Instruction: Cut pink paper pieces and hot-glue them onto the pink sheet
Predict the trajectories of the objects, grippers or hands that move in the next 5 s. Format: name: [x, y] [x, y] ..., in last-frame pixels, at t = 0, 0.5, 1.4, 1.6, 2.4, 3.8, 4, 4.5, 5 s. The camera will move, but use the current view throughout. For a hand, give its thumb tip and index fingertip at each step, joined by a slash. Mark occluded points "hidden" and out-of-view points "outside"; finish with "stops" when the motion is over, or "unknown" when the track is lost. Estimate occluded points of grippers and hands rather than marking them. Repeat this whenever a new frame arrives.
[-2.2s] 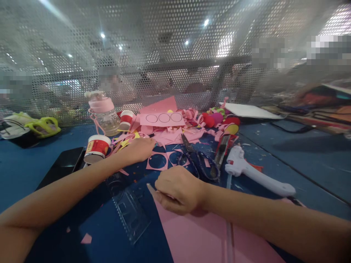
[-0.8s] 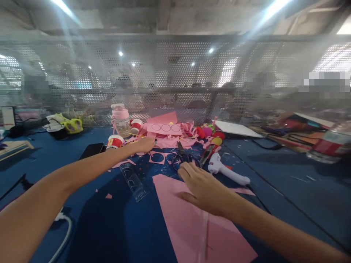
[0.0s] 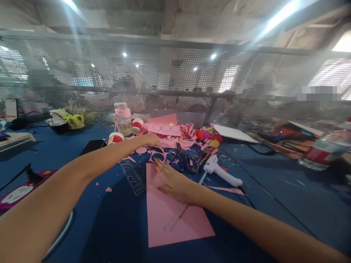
large pink paper sheet: [174, 208] [173, 204] [173, 204] [173, 204] [173, 204] [173, 204] [173, 204] [173, 204] [160, 196]
left hand: [158, 146]/[159, 143] [152, 138]/[148, 141] [152, 124]/[150, 129] [159, 134]/[156, 138] [165, 123]/[163, 119] [158, 144]/[161, 139] [158, 151]/[159, 143] [158, 170]/[155, 159] [157, 158]/[166, 153]
right hand: [155, 187]/[151, 166] [157, 167]/[157, 154] [172, 136]/[174, 135] [175, 133]/[169, 138] [184, 143]/[181, 150] [194, 142]/[188, 148] [194, 142]/[189, 148] [195, 142]/[189, 148] [192, 139]/[187, 147]

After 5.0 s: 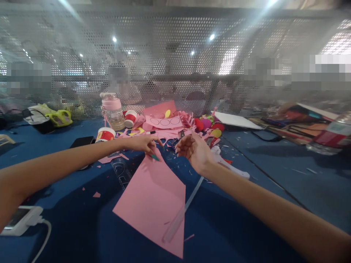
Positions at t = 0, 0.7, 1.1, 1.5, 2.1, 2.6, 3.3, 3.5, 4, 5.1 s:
large pink paper sheet: [156, 199] [155, 186] [152, 167] [159, 124] [163, 129] [163, 143] [167, 125] [172, 147] [157, 165] [157, 166]
left hand: [152, 155]/[162, 148] [156, 148]/[165, 148] [156, 135]/[160, 132] [143, 108]/[148, 106] [127, 144]/[138, 147] [158, 145]/[161, 126] [158, 117]/[160, 113] [161, 139]/[160, 141] [154, 163]/[171, 143] [167, 201]/[182, 166]
right hand: [191, 130]/[185, 140] [190, 140]/[188, 146] [187, 140]/[186, 146] [192, 135]/[187, 138] [192, 138]/[189, 146] [188, 138]/[187, 148] [189, 137]/[188, 148] [191, 137]/[190, 150] [195, 137]/[196, 150] [189, 136]/[185, 141]

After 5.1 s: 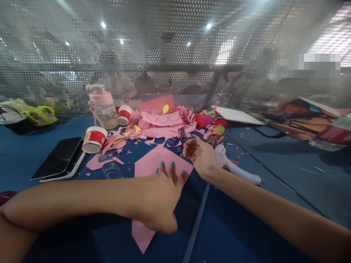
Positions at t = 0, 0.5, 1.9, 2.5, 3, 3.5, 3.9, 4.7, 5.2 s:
large pink paper sheet: [156, 172] [156, 187] [159, 204] [160, 203] [160, 203] [159, 201] [159, 199] [174, 213] [174, 215]
white hot glue gun: [230, 164] [230, 164] [223, 161] [183, 146] [179, 148] [175, 147] [177, 147] [202, 140] [187, 150]
left hand: [171, 220]/[186, 173] [181, 230]/[186, 194] [152, 169]/[137, 170] [152, 143]/[142, 141] unknown
right hand: [194, 136]/[189, 143] [181, 142]/[176, 149] [228, 169]/[229, 163] [185, 151]/[182, 160] [171, 154]/[176, 159] [169, 154]/[176, 162] [173, 154]/[179, 161] [194, 144]/[198, 152] [179, 157]/[183, 162]

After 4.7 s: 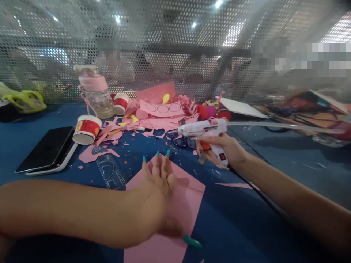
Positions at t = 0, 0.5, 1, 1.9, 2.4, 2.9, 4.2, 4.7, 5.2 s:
large pink paper sheet: [173, 208] [172, 209] [172, 208] [172, 207] [172, 206] [154, 236] [154, 236] [154, 236] [158, 228]
white hot glue gun: [210, 134] [192, 145] [190, 145] [190, 145] [194, 145] [230, 150] [240, 155] [244, 159] [244, 159]
left hand: [189, 244]/[174, 173] [181, 231]/[185, 181] [170, 235]/[179, 187] [175, 250]/[181, 186] [174, 247]/[183, 186] [172, 237]/[174, 177] [153, 143]/[152, 142] [154, 147]/[155, 147] [168, 196]/[151, 145]
right hand: [198, 138]/[202, 146] [180, 152]/[185, 157] [179, 154]/[185, 159] [179, 155]/[186, 159] [182, 153]/[191, 156] [234, 160]/[238, 155] [246, 162]/[245, 162] [180, 159]/[187, 150] [188, 147]/[191, 155]

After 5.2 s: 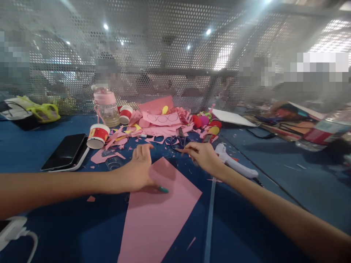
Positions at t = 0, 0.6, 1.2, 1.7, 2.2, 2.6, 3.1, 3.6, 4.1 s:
large pink paper sheet: [159, 208] [168, 188] [175, 185] [173, 183] stops
left hand: [167, 186]/[153, 147] [169, 156]/[163, 154] [177, 159]/[181, 152] [174, 159]/[180, 151] [174, 160]/[179, 152] [174, 159]/[180, 151] [175, 159]/[181, 151] [175, 159]/[180, 152] [174, 158]/[180, 147]
right hand: [183, 148]/[185, 155] [199, 131]/[200, 135] [192, 137]/[194, 138] [190, 139]/[192, 140] [190, 139]/[191, 140] [190, 139]/[192, 141] [202, 132]/[194, 139] [193, 140]/[194, 140] [191, 139]/[193, 140]

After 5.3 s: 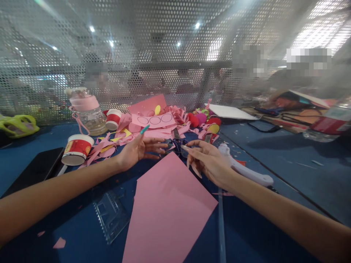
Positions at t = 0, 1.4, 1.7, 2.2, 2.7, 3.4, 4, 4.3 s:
left hand: [147, 131]/[165, 141] [161, 152]/[169, 152] [161, 154]/[169, 153] [163, 157]/[168, 154] [163, 157]/[168, 154] [162, 161]/[168, 153] [159, 161]/[172, 139] [163, 150]/[172, 145]
right hand: [185, 147]/[189, 146] [181, 153]/[185, 149] [182, 154]/[186, 156] [181, 154]/[187, 149] [182, 154]/[186, 155] [183, 152]/[187, 152] [184, 154]/[192, 147] [183, 154]/[188, 149]

